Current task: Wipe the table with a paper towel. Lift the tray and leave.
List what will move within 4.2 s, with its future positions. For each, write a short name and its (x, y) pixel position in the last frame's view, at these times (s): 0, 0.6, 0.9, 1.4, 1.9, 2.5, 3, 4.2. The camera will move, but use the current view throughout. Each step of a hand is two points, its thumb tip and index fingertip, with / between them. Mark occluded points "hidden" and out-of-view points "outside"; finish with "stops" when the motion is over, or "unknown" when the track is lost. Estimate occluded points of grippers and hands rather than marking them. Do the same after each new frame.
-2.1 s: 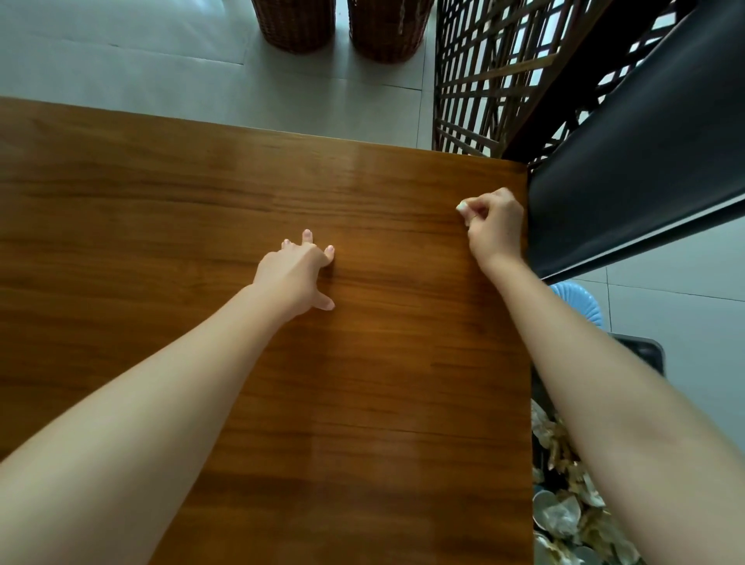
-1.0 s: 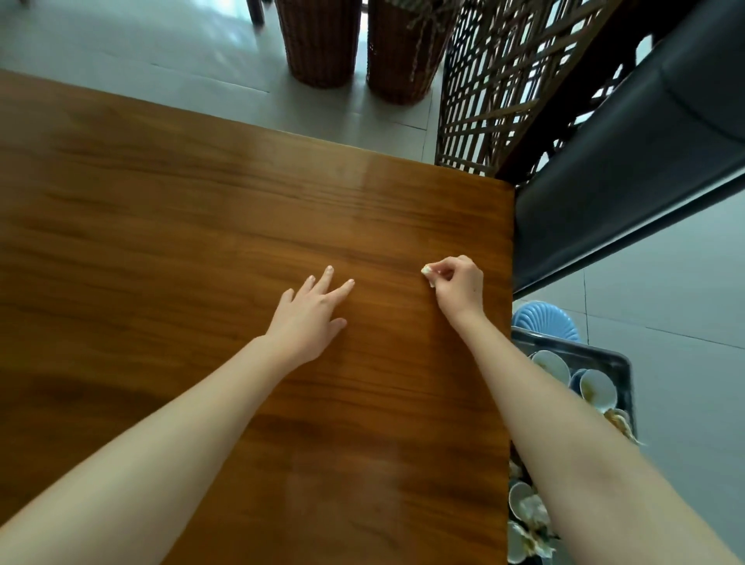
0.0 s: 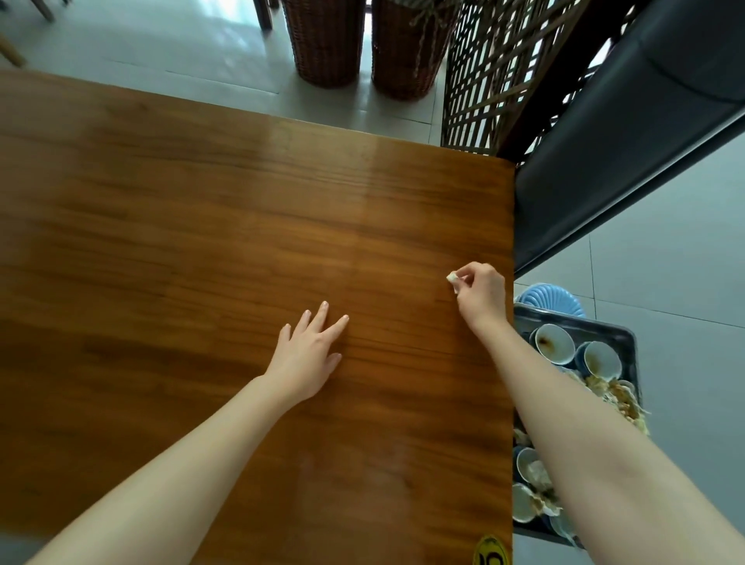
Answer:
crumpled white paper towel: (454, 280) (409, 390) (403, 433) (432, 442) (486, 501) outside outside (728, 366)
left hand: (340, 348)/(346, 307) (332, 408)/(340, 363) (330, 442)/(340, 394) (334, 472)/(338, 422) (408, 561)/(384, 506) outside outside outside/(705, 499)
right hand: (456, 278)/(456, 274) (410, 403)/(399, 399) (403, 453)/(394, 445) (446, 457)/(432, 448) (509, 515)/(494, 511) outside outside outside/(738, 363)

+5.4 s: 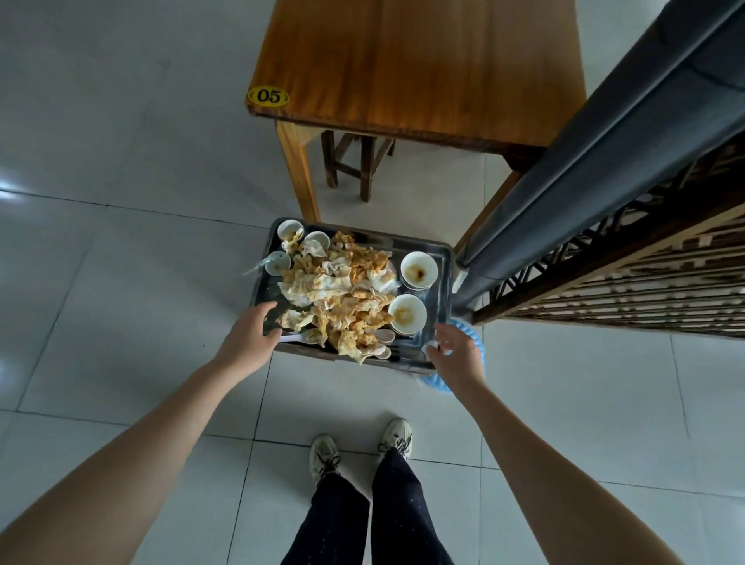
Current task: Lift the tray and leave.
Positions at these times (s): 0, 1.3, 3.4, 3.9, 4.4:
crumpled white paper towel: (433, 350) (432, 352) (654, 371) outside outside
metal tray of dirty dishes and used napkins: (353, 294) (354, 299) (402, 210) outside outside
left hand: (279, 326)/(273, 299) (263, 290)/(266, 263) unknown
right hand: (426, 347)/(432, 326) (437, 309)/(447, 285) (733, 278)/outside outside unknown

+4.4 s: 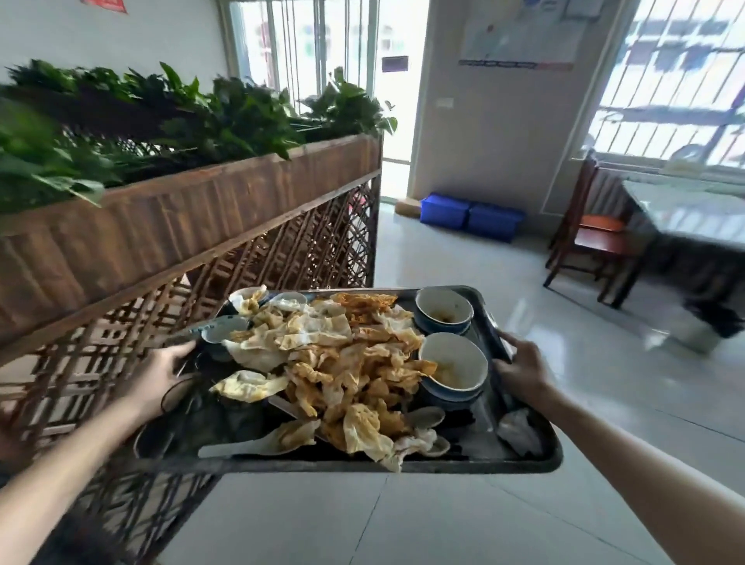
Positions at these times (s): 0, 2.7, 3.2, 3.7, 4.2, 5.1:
crumpled white paper towel: (518, 432) (529, 188) (527, 180) (531, 169) (534, 175) (523, 216)
metal tray of dirty dishes and used napkins: (352, 373) (487, 162) (491, 157) (503, 153) (508, 161) (500, 202)
right hand: (492, 366)/(488, 332) (523, 159)/(527, 155) (522, 154)/(526, 150) (532, 156)/(535, 153) (535, 164)/(538, 160) (524, 204)/(527, 201)

